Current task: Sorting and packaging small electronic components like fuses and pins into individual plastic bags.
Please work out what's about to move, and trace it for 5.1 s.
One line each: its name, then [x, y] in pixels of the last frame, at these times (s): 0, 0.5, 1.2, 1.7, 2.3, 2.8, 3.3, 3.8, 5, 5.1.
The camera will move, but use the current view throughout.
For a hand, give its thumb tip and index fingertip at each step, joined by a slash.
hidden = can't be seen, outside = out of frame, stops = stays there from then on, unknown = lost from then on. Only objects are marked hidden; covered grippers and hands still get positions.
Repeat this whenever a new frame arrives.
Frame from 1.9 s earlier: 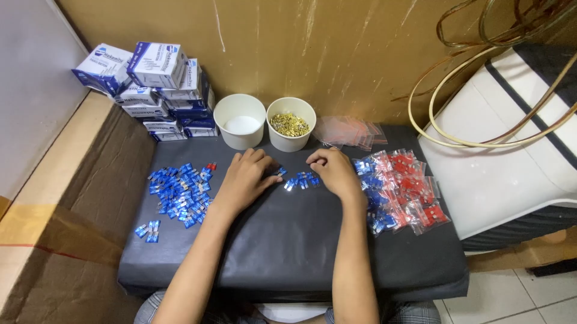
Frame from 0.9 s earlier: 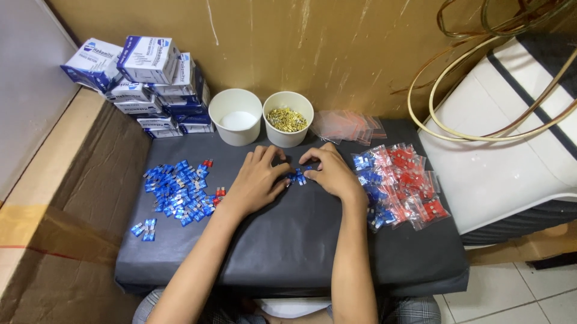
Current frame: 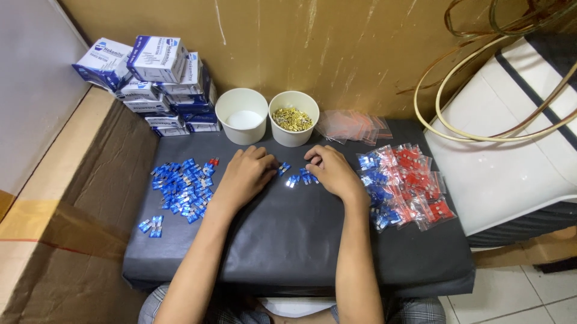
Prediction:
small clear zip bag: hidden hidden hidden hidden hidden hidden [354, 129] [347, 130] [298, 149] [296, 150]
left hand: [274, 173]/[272, 169] [198, 146]/[201, 144] [181, 167]/[183, 162] [185, 162]/[181, 160] [279, 171]/[279, 166] [340, 135]/[339, 133] [346, 125]/[342, 124] [346, 133]/[337, 134] [296, 146]/[291, 140] [300, 148]/[291, 148]
right hand: [311, 168]/[307, 159] [266, 170]/[264, 166] [231, 191]/[227, 184] [227, 195]/[225, 186] [299, 160]/[300, 158] [364, 127]/[359, 147] [361, 133]/[361, 143] [361, 135]/[362, 114] [297, 160]/[299, 157] [296, 160]/[299, 157]

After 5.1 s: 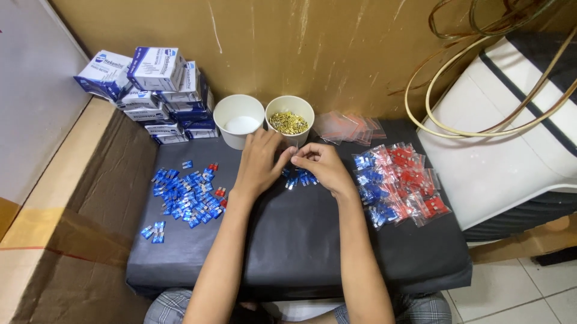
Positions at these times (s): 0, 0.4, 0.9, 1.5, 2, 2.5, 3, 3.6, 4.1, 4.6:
small clear zip bag: [292, 150] [293, 152] hidden hidden hidden hidden hidden [301, 135] [293, 143] [291, 145]
left hand: [296, 148]/[286, 148] [294, 150]/[289, 152] [290, 153]/[286, 157] [284, 150]/[279, 154] [286, 149]/[281, 152] [295, 144]/[287, 147] [297, 144]/[289, 148] [294, 137]/[293, 139] [287, 142]/[280, 151] [284, 152]/[274, 161]
right hand: [292, 161]/[295, 158] [287, 163]/[292, 160] [292, 161]/[292, 158] [289, 156]/[296, 165] [289, 154]/[294, 164] [295, 151]/[297, 161] [296, 151]/[299, 163] [300, 144]/[298, 158] [289, 152]/[293, 164] [290, 156]/[297, 169]

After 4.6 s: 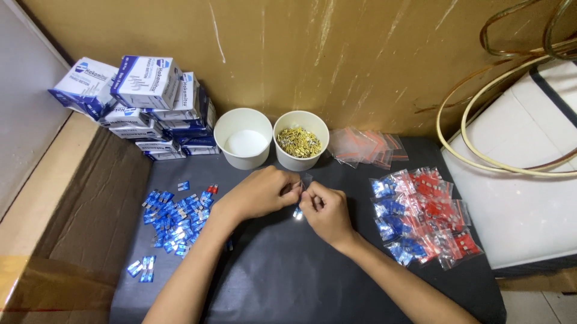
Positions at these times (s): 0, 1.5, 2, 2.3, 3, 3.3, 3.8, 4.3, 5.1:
small clear zip bag: [306, 181] [297, 193] [305, 183] [303, 187] [294, 187] [291, 186] [291, 181] [294, 189] [297, 207]
blue blade fuse: hidden hidden hidden hidden hidden hidden hidden [310, 197] [321, 185]
left hand: [297, 189]/[285, 200] [294, 184]/[280, 202] [297, 172]/[293, 180] [299, 177]/[296, 182] [303, 208]/[307, 182] [304, 202]/[306, 179] [303, 194]/[302, 177] [295, 163]/[312, 162] [304, 198]/[317, 194]
right hand: [303, 193]/[312, 209] [297, 200]/[297, 190] [300, 197]/[301, 195] [296, 200]/[296, 199] [307, 198]/[294, 186] [307, 199]/[293, 185] [314, 197]/[304, 181] [312, 207]/[310, 192] [323, 188]/[327, 185]

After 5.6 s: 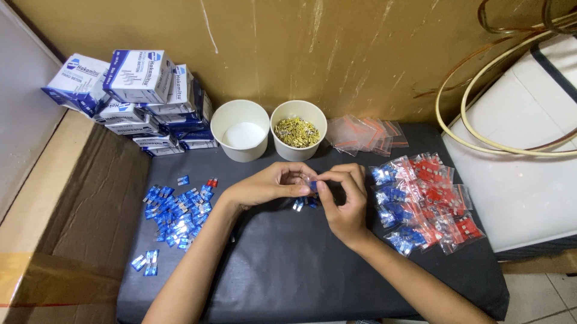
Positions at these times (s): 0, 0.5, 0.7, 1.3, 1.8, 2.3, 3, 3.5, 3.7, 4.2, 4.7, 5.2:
small clear zip bag: [298, 187] [286, 171] [284, 172] [294, 182] [296, 190] [294, 189] [286, 171] [286, 170] [282, 169] [279, 166] [280, 168] [292, 178]
blue blade fuse: [313, 185] [285, 166] [285, 168] [295, 180] [297, 189] hidden hidden hidden hidden hidden hidden hidden
blue blade fuse: hidden hidden hidden [332, 179] [329, 171] [298, 193] hidden hidden hidden hidden hidden hidden
blue blade fuse: hidden hidden hidden hidden hidden hidden [311, 188] [311, 188] [308, 188] [301, 186] [294, 185] [324, 168]
left hand: [311, 191]/[316, 185] [280, 140]/[302, 145] [280, 141]/[303, 146] [298, 158]/[316, 164] [305, 173]/[318, 174] [301, 165]/[320, 171] [282, 146]/[307, 156] [281, 146]/[308, 155] [276, 143]/[305, 150] [271, 142]/[299, 148] [271, 143]/[300, 149] [299, 165]/[316, 167]
right hand: [319, 179]/[318, 180] [320, 177]/[313, 169] [323, 181]/[317, 174] [330, 186]/[334, 176] [331, 170]/[334, 173] [331, 167]/[320, 159] [328, 159]/[322, 156] [337, 149]/[333, 146] [313, 164]/[306, 164] [293, 196]/[300, 180] [298, 187]/[302, 183] [329, 167]/[321, 161]

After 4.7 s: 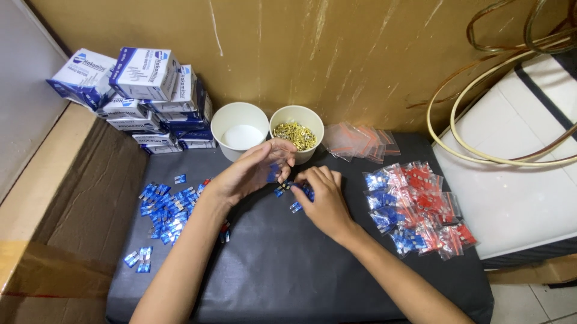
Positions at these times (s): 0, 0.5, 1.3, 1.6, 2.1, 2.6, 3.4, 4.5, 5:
small clear zip bag: [275, 167] [287, 177] [292, 182] [291, 188] [281, 170] [280, 166] [279, 166] [281, 168] [292, 180]
blue blade fuse: [288, 184] [318, 168] [290, 186] hidden hidden hidden hidden hidden hidden
blue blade fuse: hidden hidden hidden hidden hidden hidden [302, 186] [312, 166] [313, 170]
left hand: [268, 142]/[295, 150] [294, 164]/[310, 168] [300, 169]/[314, 180] [300, 171]/[312, 190] [276, 140]/[304, 160] [274, 141]/[302, 156] [272, 140]/[301, 154] [276, 142]/[303, 155] [297, 163]/[315, 177]
right hand: [292, 187]/[296, 184] [323, 168]/[315, 161] [304, 182]/[303, 183] [305, 188]/[306, 199] [308, 174]/[310, 166] [295, 188]/[292, 182] [293, 186]/[293, 183] [319, 166]/[317, 164] [316, 168]/[319, 169]

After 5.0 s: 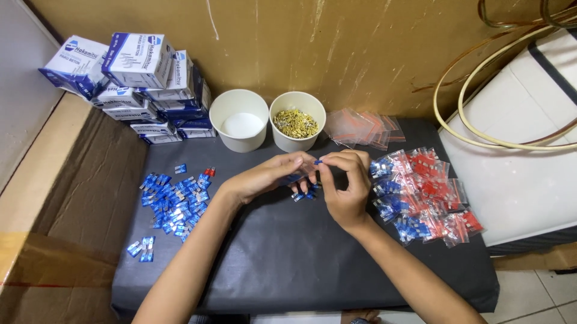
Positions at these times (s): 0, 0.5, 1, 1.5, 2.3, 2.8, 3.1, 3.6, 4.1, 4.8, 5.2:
small clear zip bag: [296, 172] [285, 166] [275, 151] [276, 152] [280, 152] [281, 152] [281, 154] [278, 151] [274, 150] stops
blue blade fuse: [317, 162] [285, 170] hidden hidden hidden hidden hidden hidden hidden hidden hidden
blue blade fuse: [281, 182] [280, 183] [279, 184] [285, 192] [302, 166] [309, 162] [310, 162] [317, 159] stops
left hand: [300, 154]/[319, 168] [288, 143]/[311, 155] [260, 122]/[294, 130] [264, 125]/[294, 135] [271, 130]/[299, 135] [273, 129]/[301, 135] [276, 131]/[303, 135] [265, 127]/[299, 132] [259, 124]/[295, 130] [259, 125]/[294, 130] [263, 128]/[295, 134]
right hand: [320, 159]/[323, 160] [323, 165]/[316, 157] [289, 191]/[276, 180] [286, 194]/[285, 190] [306, 168]/[310, 162] [311, 166]/[313, 156] [316, 163]/[315, 155] [326, 160]/[322, 156] [328, 158]/[325, 155] [325, 158]/[322, 155] [324, 159]/[320, 154]

